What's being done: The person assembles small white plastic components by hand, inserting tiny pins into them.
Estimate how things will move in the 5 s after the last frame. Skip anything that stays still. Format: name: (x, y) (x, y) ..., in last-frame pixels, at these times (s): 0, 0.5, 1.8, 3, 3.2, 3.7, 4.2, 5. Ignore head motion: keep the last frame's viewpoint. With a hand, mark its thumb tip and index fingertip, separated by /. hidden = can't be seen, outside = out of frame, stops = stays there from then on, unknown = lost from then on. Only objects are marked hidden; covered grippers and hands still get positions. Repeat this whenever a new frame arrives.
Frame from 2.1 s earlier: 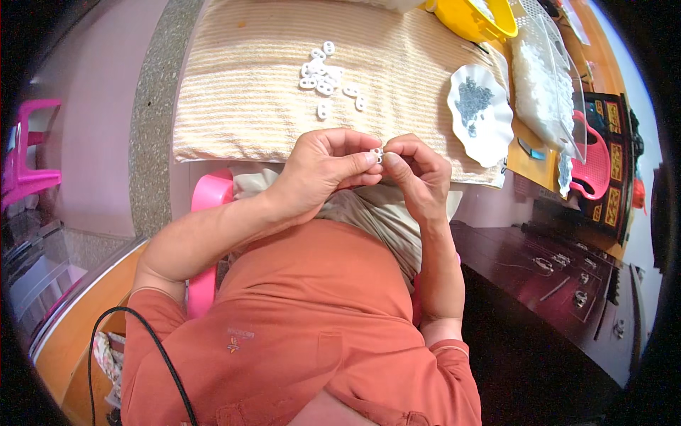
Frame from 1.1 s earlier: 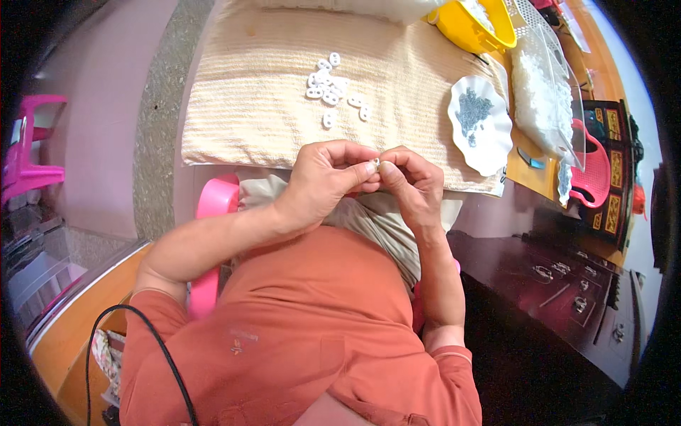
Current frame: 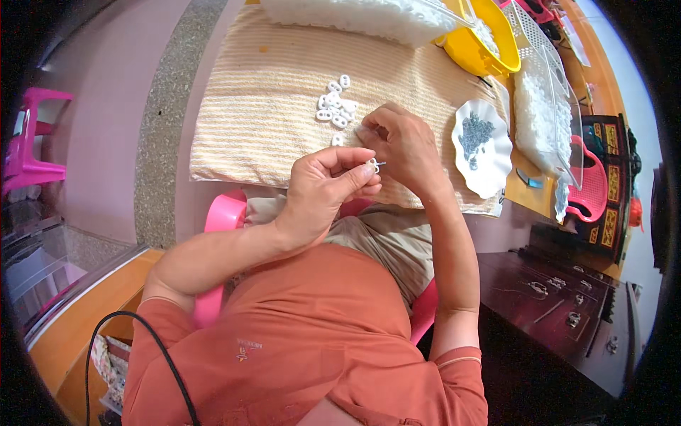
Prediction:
white oval two-hole plastic shell: (360, 130) (377, 156) (388, 164) (390, 163) (389, 164) (384, 167) (383, 168) (388, 171)
right hand: (371, 133)/(372, 126) (382, 158)/(376, 143) (390, 175)/(383, 152) (391, 174)/(387, 152) (389, 175)/(386, 152) (385, 178)/(382, 154) (386, 179)/(381, 156) (391, 182)/(384, 159)

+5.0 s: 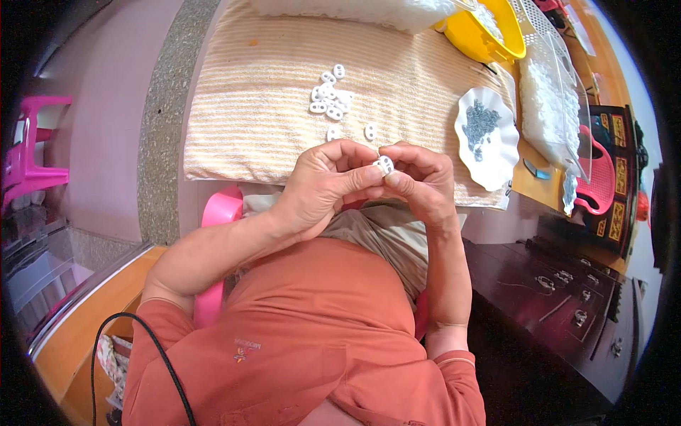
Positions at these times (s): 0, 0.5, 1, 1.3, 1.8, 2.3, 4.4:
small white plastic insert: (380, 167) (382, 174) (382, 187) hidden hidden hidden hidden
white oval two-hole plastic shell: (385, 165) (387, 172) (385, 186) (386, 178) (415, 174) hidden hidden
left hand: (374, 168)/(376, 158) (375, 174)/(373, 172) (379, 186)/(374, 183) (378, 179)/(375, 177) (384, 182)/(383, 181) (383, 181)/(382, 180) (390, 186)/(386, 187)
right hand: (389, 176)/(382, 152) (391, 183)/(385, 158) (386, 196)/(383, 172) (388, 193)/(383, 164) (412, 183)/(415, 169) (457, 163)/(459, 151) (373, 111)/(370, 100)

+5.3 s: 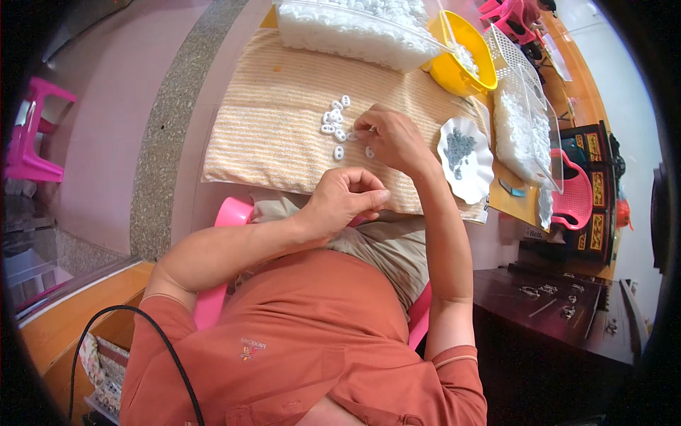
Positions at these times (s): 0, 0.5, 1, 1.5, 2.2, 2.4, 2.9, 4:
small white plastic insert: hidden hidden hidden (374, 175) (383, 183) (382, 186) (384, 191) hidden
left hand: (386, 193)/(383, 194) (384, 191)/(381, 191) (372, 171)/(373, 173) (366, 160)/(368, 162) (380, 186)/(384, 178) (380, 188)/(384, 181) (382, 195)/(384, 189) (382, 195)/(382, 191)
right hand: (369, 134)/(363, 127) (365, 138)/(358, 128) (372, 134)/(371, 129) (381, 173)/(379, 164) (471, 165)/(473, 158) (472, 165)/(474, 158) (470, 163)/(470, 156) (457, 174)/(455, 171)

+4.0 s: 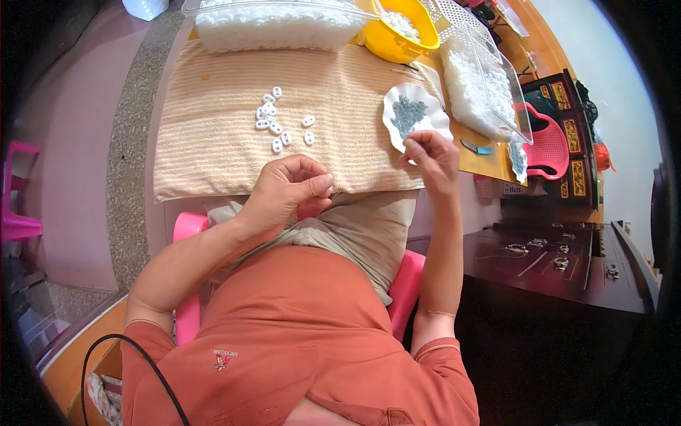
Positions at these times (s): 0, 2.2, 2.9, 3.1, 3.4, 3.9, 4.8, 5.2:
small white plastic insert: hidden hidden (328, 192) (330, 195) (329, 195) hidden hidden (384, 168)
left hand: (326, 179)/(327, 176) (330, 179)/(331, 180) (326, 174)/(329, 179) (326, 177)/(329, 182) (324, 177)/(326, 182) (385, 152)/(381, 153) (398, 158)/(400, 153) (378, 164)/(382, 160)
right hand: (409, 142)/(406, 140) (341, 175)/(336, 177) (338, 187)/(341, 184) (338, 190)/(341, 185) (349, 184)/(351, 181) (442, 159)/(437, 160) (411, 171)/(403, 171) (393, 167)/(387, 168)

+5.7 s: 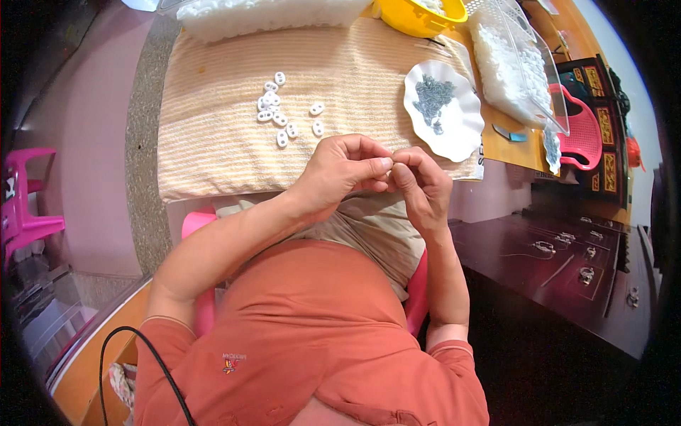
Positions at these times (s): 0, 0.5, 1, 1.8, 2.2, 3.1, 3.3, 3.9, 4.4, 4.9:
small white plastic insert: (388, 167) (380, 163) (380, 166) (380, 169) (379, 171) (373, 175) (362, 172) (337, 166) (335, 161) (333, 155)
tiny metal spring pin: hidden (387, 163) (386, 164) (384, 167) hidden hidden hidden (347, 161) hidden hidden
left hand: (386, 161)/(390, 158) (376, 161)/(383, 157) (375, 164)/(382, 158) (376, 170)/(381, 160) (376, 173)/(382, 166) (368, 179)/(374, 169) (360, 178)/(365, 166) (332, 168)/(337, 158) (328, 164)/(333, 152) (323, 161)/(329, 148)
right hand: (398, 163)/(393, 164) (395, 164)/(388, 162) (392, 166)/(386, 162) (390, 170)/(385, 169) (388, 171)/(382, 173) (382, 172)/(375, 176) (372, 169)/(364, 173) (359, 160)/(345, 156) (347, 158)/(341, 154) (345, 151)/(340, 146)

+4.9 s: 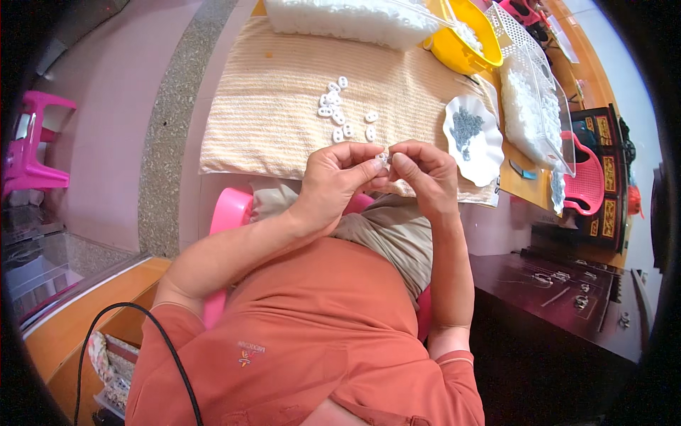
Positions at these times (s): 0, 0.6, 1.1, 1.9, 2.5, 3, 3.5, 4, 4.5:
small white plastic insert: (384, 159) (336, 102) (341, 104) (360, 129) (368, 146) (373, 153) (374, 156) stops
white oval two-hole plastic shell: (347, 131) hidden hidden hidden (394, 144) (388, 148) (388, 150) (386, 153) (382, 155)
left hand: (378, 161)/(383, 152) (328, 106)/(331, 95) (334, 111)/(334, 100) (356, 133)/(358, 123) (366, 148)/(369, 140) (366, 153)/(370, 147) (369, 155)/(372, 148) stops
right hand: (395, 157)/(390, 152) (356, 135)/(361, 133) (371, 139)/(374, 132) (412, 148)/(401, 139) (396, 156)/(392, 137) (388, 159)/(382, 140) (389, 161)/(381, 142) (389, 164)/(381, 145) (385, 166)/(377, 148)

